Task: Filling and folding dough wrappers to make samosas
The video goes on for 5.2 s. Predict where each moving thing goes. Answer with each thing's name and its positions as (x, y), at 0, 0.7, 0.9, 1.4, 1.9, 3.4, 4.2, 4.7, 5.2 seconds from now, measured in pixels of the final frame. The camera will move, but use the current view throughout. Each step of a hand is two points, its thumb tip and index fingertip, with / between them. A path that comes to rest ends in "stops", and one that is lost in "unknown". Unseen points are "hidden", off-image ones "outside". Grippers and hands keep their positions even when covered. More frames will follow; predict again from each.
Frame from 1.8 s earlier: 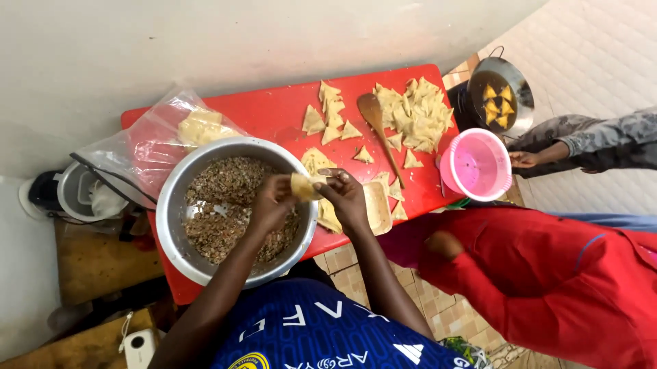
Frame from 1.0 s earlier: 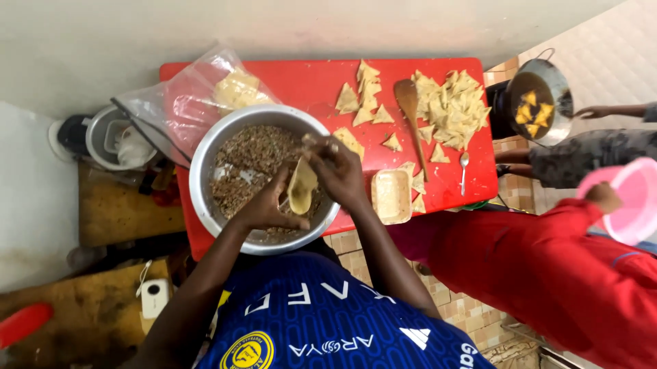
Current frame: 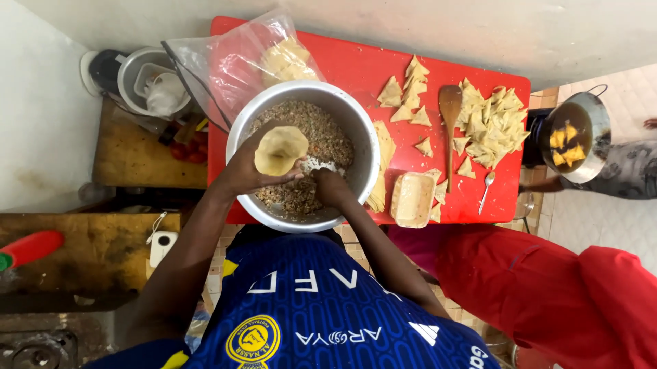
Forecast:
yellow dough samosa wrapper: (280, 151) (286, 147) (300, 152) (307, 161) (309, 148) (277, 153) (298, 160) (300, 167) (325, 177)
metal filling spoon: hidden (329, 157) (337, 146) (359, 136) (352, 124) (308, 206) (332, 132) (317, 198) (317, 198)
left hand: (292, 177)/(289, 126) (288, 176)/(288, 129) (300, 177)/(311, 136) (303, 183)/(316, 124) (293, 131)/(303, 129) (286, 173)/(284, 133) (303, 181)/(305, 143) (306, 193)/(311, 161) (328, 205)/(340, 173)
right hand: (319, 186)/(313, 179) (343, 178)/(344, 169) (348, 165)/(346, 160) (314, 159)/(329, 148) (317, 158)/(334, 142) (318, 203)/(321, 199) (336, 145)/(335, 157) (331, 162)/(338, 120) (327, 168)/(341, 148)

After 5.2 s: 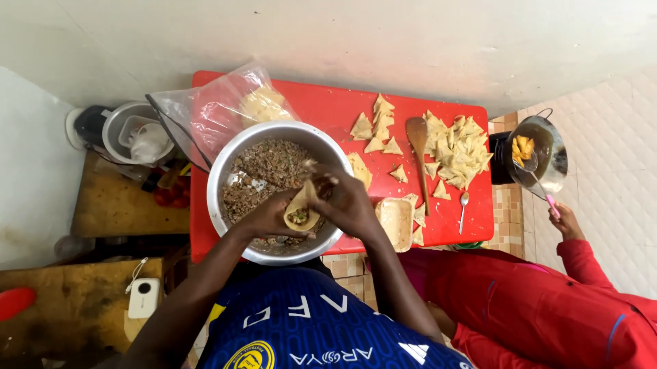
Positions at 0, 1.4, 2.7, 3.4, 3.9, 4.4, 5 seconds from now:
yellow dough samosa wrapper: (301, 209) (309, 203) (329, 204) (347, 193) (344, 188) (372, 212) (346, 200)
left hand: (307, 236)/(316, 205) (321, 228)/(328, 201) (349, 216)/(349, 217) (352, 192)/(351, 186) (355, 192)/(354, 181) (369, 232)/(378, 202) (344, 212)/(346, 190)
right hand: (301, 199)/(312, 180) (324, 215)/(308, 182) (335, 218)/(336, 213) (384, 254)/(392, 242) (373, 239)/(384, 238) (407, 228)/(419, 219) (355, 215)/(367, 200)

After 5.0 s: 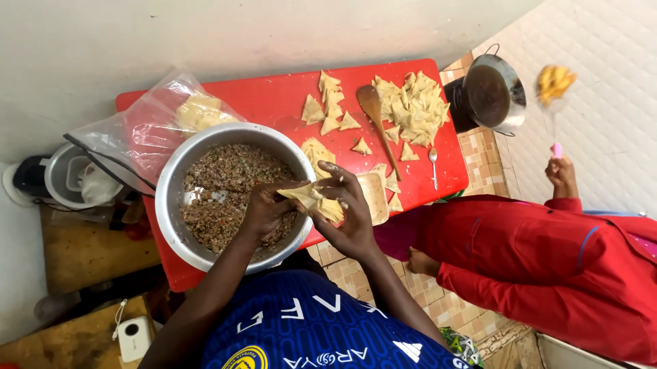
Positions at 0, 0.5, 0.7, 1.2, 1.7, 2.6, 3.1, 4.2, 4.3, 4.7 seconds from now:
yellow dough samosa wrapper: (302, 195) (303, 194) (295, 181) (347, 185) (313, 89) (310, 101) stops
yellow dough samosa wrapper: hidden hidden hidden hidden hidden (324, 159) (329, 165) (296, 187) (289, 190) (284, 209)
left hand: (307, 206)/(303, 183) (312, 206)/(307, 181) (293, 177)/(295, 167) (353, 192)/(342, 188) (320, 92)/(314, 87) (311, 176)/(309, 167) (323, 179)/(320, 148) (286, 194)/(276, 166) (292, 197)/(279, 169) (288, 223)/(286, 175)
right hand: (308, 210)/(315, 192) (297, 212)/(306, 193) (299, 204)/(309, 202) (348, 199)/(365, 178) (374, 208)/(376, 190) (334, 166)/(334, 153) (354, 153)/(355, 147) (297, 185)/(301, 170) (295, 185)/(299, 168) (282, 182)/(285, 168)

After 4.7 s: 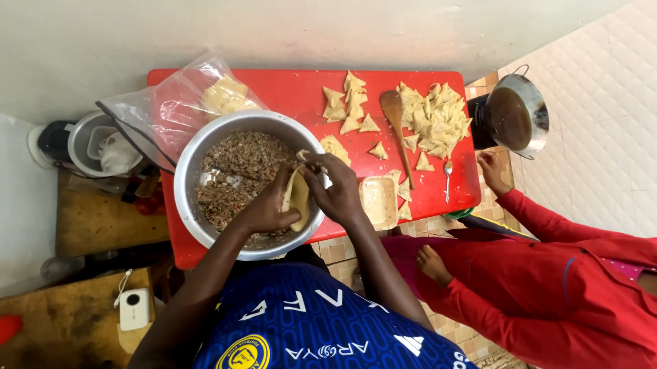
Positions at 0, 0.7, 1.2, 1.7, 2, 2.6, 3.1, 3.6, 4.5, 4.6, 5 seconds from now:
yellow dough samosa wrapper: (297, 198) (239, 194) (224, 186) (239, 185) (225, 189) (172, 187) (191, 165) (197, 161) (256, 183) (256, 184) (260, 192)
metal filling spoon: hidden hidden hidden (274, 177) (260, 152) (248, 213) (252, 186) (269, 181) (271, 180) (274, 181) (273, 195)
large metal pot of minced filling: (253, 186) (253, 186) (253, 186) (253, 186) (253, 186) (253, 186) (269, 188) (277, 185) (266, 187) stops
left hand: (299, 213)/(303, 165) (250, 224)/(244, 184) (239, 213)/(227, 174) (250, 210)/(236, 168) (245, 210)/(235, 171) (200, 187)/(168, 175) (219, 173)/(192, 156) (223, 171)/(198, 152) (269, 202)/(261, 165) (270, 201)/(258, 161) (265, 209)/(261, 176)
right hand: (300, 170)/(305, 156) (287, 220)/(289, 216) (283, 232)/(282, 226) (288, 192)/(285, 190) (273, 170)/(276, 170) (256, 215)/(264, 223) (268, 203)/(266, 196) (281, 179)/(281, 177) (291, 196)/(283, 189) (293, 196)/(289, 188) (290, 203)/(287, 196)

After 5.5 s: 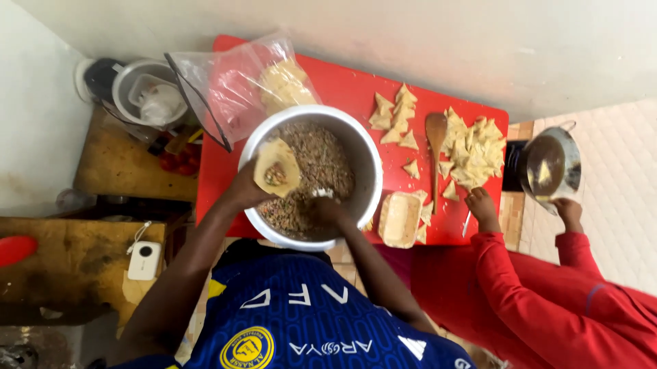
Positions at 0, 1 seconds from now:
yellow dough samosa wrapper: (276, 169) (315, 168)
left hand: (283, 199)/(278, 159) (326, 198)/(328, 181)
right hand: (309, 213)/(308, 212) (338, 202)/(332, 166)

